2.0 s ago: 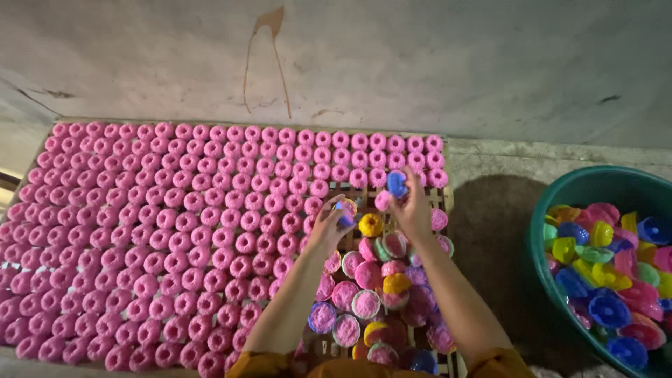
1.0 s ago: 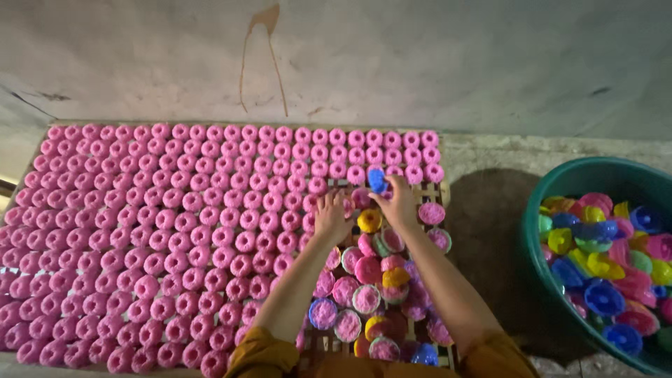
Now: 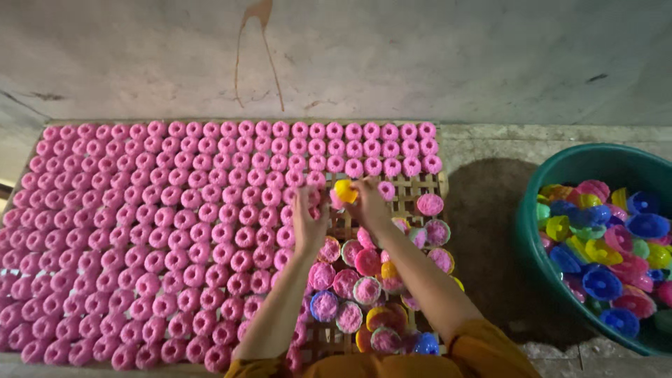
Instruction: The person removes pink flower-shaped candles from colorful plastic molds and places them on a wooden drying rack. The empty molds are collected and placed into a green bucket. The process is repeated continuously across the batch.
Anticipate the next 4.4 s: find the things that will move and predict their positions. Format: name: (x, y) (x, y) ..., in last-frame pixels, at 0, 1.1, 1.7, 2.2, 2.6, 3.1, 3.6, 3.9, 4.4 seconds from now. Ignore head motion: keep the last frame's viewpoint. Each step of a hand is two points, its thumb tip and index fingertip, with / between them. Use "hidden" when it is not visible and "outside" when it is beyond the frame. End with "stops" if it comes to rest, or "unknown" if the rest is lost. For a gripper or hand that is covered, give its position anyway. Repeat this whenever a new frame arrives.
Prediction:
yellow plastic mold: (345, 191) (354, 200) (394, 191) (591, 198) hidden hidden hidden hidden hidden
pink plastic mold: (429, 205) (427, 166) (465, 174) (545, 201) (621, 226) hidden hidden hidden hidden
pink flower candle: (337, 200) (370, 180) (370, 180) (370, 180) (370, 180) (344, 166) (346, 162) hidden hidden
pink flower candle: (385, 190) (385, 190) (385, 190) (385, 190) (392, 173) (366, 161) (362, 158) (364, 160) (367, 169)
pink flower candle: hidden hidden (443, 184) (433, 154) stops
left hand: (326, 205)/(314, 189) (366, 206)/(356, 183) (404, 205)/(392, 175) (414, 203)/(413, 178) (341, 178)/(341, 171) (342, 165)/(338, 160) (338, 159)/(335, 158) (350, 160)/(357, 154) (365, 161)/(360, 157)
right hand: (343, 203)/(351, 185) (428, 173)/(438, 163) (447, 188)/(469, 169) (559, 206)/(599, 191) (402, 182)/(403, 170) (360, 163)/(366, 151) (362, 153)/(370, 149) (393, 164)/(393, 158) (386, 154)/(396, 148)

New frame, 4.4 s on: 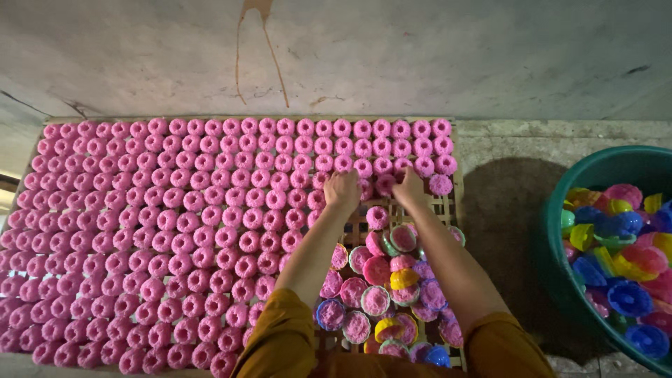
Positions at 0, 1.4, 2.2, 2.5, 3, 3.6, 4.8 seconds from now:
pink flower candle: (363, 189) (389, 187) stops
pink flower candle: (377, 217) (377, 217) (383, 212) (437, 188) stops
green plastic mold: hidden hidden hidden (413, 244) (413, 244) (432, 256) outside
left hand: (360, 183)/(355, 178) (363, 209)/(369, 196) (369, 232)/(374, 214) (352, 244)/(353, 228) (372, 260)/(375, 242) (410, 268)/(410, 250) (403, 266)/(407, 255)
right hand: (383, 175)/(393, 168) (399, 207)/(392, 199) (390, 210)/(395, 203) (434, 186)/(442, 175) (425, 229)/(408, 217) (447, 271)/(427, 245) (466, 227)/(465, 217)

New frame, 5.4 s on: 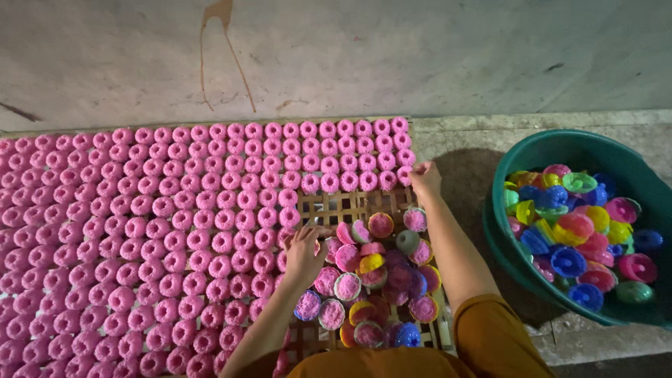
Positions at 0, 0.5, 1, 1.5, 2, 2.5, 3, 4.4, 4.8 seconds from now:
yellow plastic mold: (380, 225) (376, 224) (372, 197) (384, 198) (484, 191) (568, 241) stops
pink plastic mold: (345, 232) (345, 232) (331, 203) (323, 210) (472, 205) (574, 224) stops
green plastic mold: hidden hidden hidden hidden (410, 246) (410, 246) (410, 246) (372, 227) (392, 215)
green plastic mold: hidden hidden hidden hidden hidden (358, 220) (407, 195) (317, 225) (349, 214)
left hand: (327, 242)/(328, 233) (324, 231)/(321, 227) (335, 220)/(322, 202) (310, 212)/(309, 201) (396, 232)/(394, 201) (363, 235)/(362, 215) (355, 239)/(360, 223) (325, 237)/(310, 214) (362, 232)/(348, 205)
right hand: (405, 163)/(416, 159) (373, 202)/(372, 202) (365, 214)/(372, 192) (369, 214)/(381, 192) (471, 208)/(498, 188) (426, 218)/(429, 211) (404, 209)/(417, 189) (378, 228)/(381, 212) (396, 224)/(397, 207)

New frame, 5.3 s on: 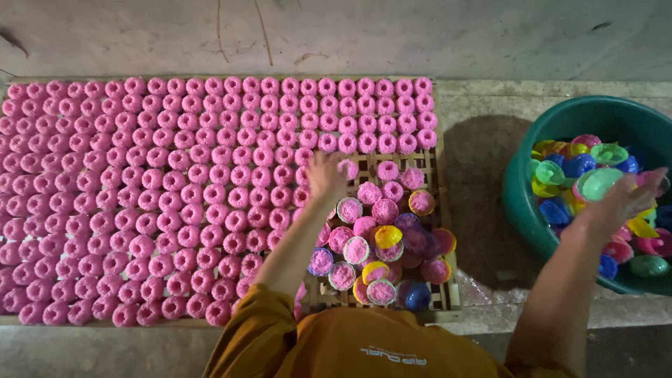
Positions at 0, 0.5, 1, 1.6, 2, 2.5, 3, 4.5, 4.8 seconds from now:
green plastic mold: (596, 187) (544, 140) stops
pink flower candle: (346, 169) (340, 162) (336, 169) (329, 161) stops
pink flower candle: (387, 170) (384, 169) (359, 159) (347, 160) stops
pink flower candle: (369, 193) (369, 193) (369, 193) (372, 182) (375, 175) (378, 165) (377, 165) stops
pink flower candle: (413, 177) (413, 177) (413, 177) (413, 177) (412, 170) (412, 161) (403, 159) (394, 164) (394, 164)
pink flower candle: (393, 191) (393, 191) (393, 191) (393, 191) (393, 191) (393, 191) (393, 191) (418, 161) (416, 162)
left hand: (353, 167)/(347, 158) (347, 168)/(336, 150) (332, 158)/(328, 153) (323, 152)/(323, 148) (373, 188)/(375, 179) (378, 173)/(378, 162) (381, 160)/(370, 158) (385, 198)/(386, 189) (394, 207)/(390, 195)
right hand: (614, 173)/(609, 160) (386, 162)/(389, 150) (348, 144)/(358, 134) (353, 148)/(351, 137) (409, 171)/(419, 162) (416, 149)/(423, 140) (405, 146)/(417, 135) (423, 150)/(429, 146) (425, 165)/(427, 161)

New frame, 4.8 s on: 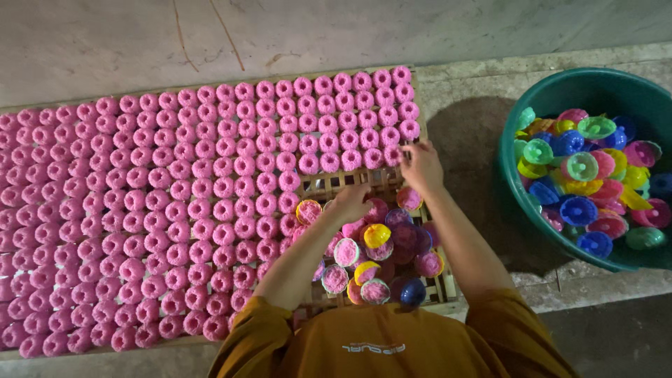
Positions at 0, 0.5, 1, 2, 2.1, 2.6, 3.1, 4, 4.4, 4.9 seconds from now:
yellow plastic mold: (408, 198) (409, 187) (540, 137) (542, 161) stops
pink flower candle: hidden (406, 190) (413, 182) (414, 146) stops
green plastic mold: hidden hidden hidden (337, 212) (337, 212) (332, 214) (335, 206) (341, 183) (521, 173) (551, 215)
pink plastic mold: hidden hidden hidden (372, 207) (372, 207) (366, 212) (371, 196) (383, 187) (504, 167) hidden
left hand: (373, 203)/(368, 192) (373, 197)/(370, 186) (373, 206)/(371, 191) (330, 202)/(327, 186) (322, 202)/(319, 184) (326, 211)/(322, 201) (337, 215)/(330, 197) (347, 203)/(338, 180) (342, 214)/(337, 201) (314, 225)/(309, 217)
right hand: (399, 158)/(401, 154) (415, 192)/(424, 175) (507, 151)/(546, 136) (415, 136)/(428, 126) (410, 136)/(421, 129) (364, 204)/(364, 199) (370, 206)/(372, 185) (382, 194)/(394, 168) (488, 180)/(526, 160) (391, 223)/(393, 213)

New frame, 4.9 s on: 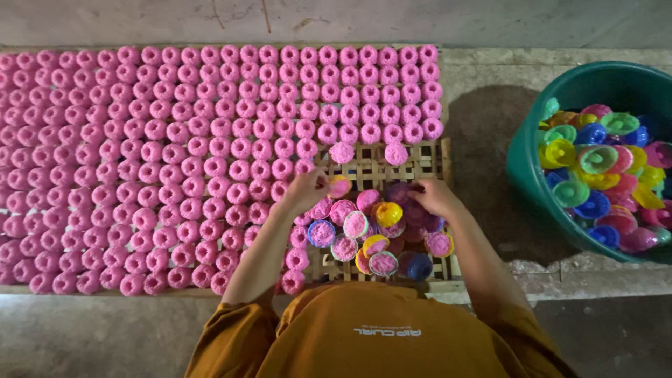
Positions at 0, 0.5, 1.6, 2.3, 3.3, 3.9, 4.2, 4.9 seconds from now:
blue plastic mold: (399, 193) (420, 156) (397, 191) (395, 200) (423, 168) (630, 161) hidden hidden
yellow plastic mold: (338, 187) (362, 179) (359, 164) (365, 182) (367, 198) (346, 181) (364, 171) (651, 208)
left hand: (331, 187)/(325, 180) (355, 187)/(347, 170) (361, 172)/(355, 150) (353, 194)/(365, 171) (361, 205)/(357, 179) (350, 199)/(342, 182) (372, 188)/(354, 164) (340, 188)/(333, 177)
right hand: (406, 193)/(409, 184) (408, 174)/(422, 157) (399, 194)/(400, 182) (404, 185)/(420, 161) (414, 191)/(423, 174) (608, 176)/(665, 175) (442, 192)/(439, 169) (371, 166)/(372, 150)

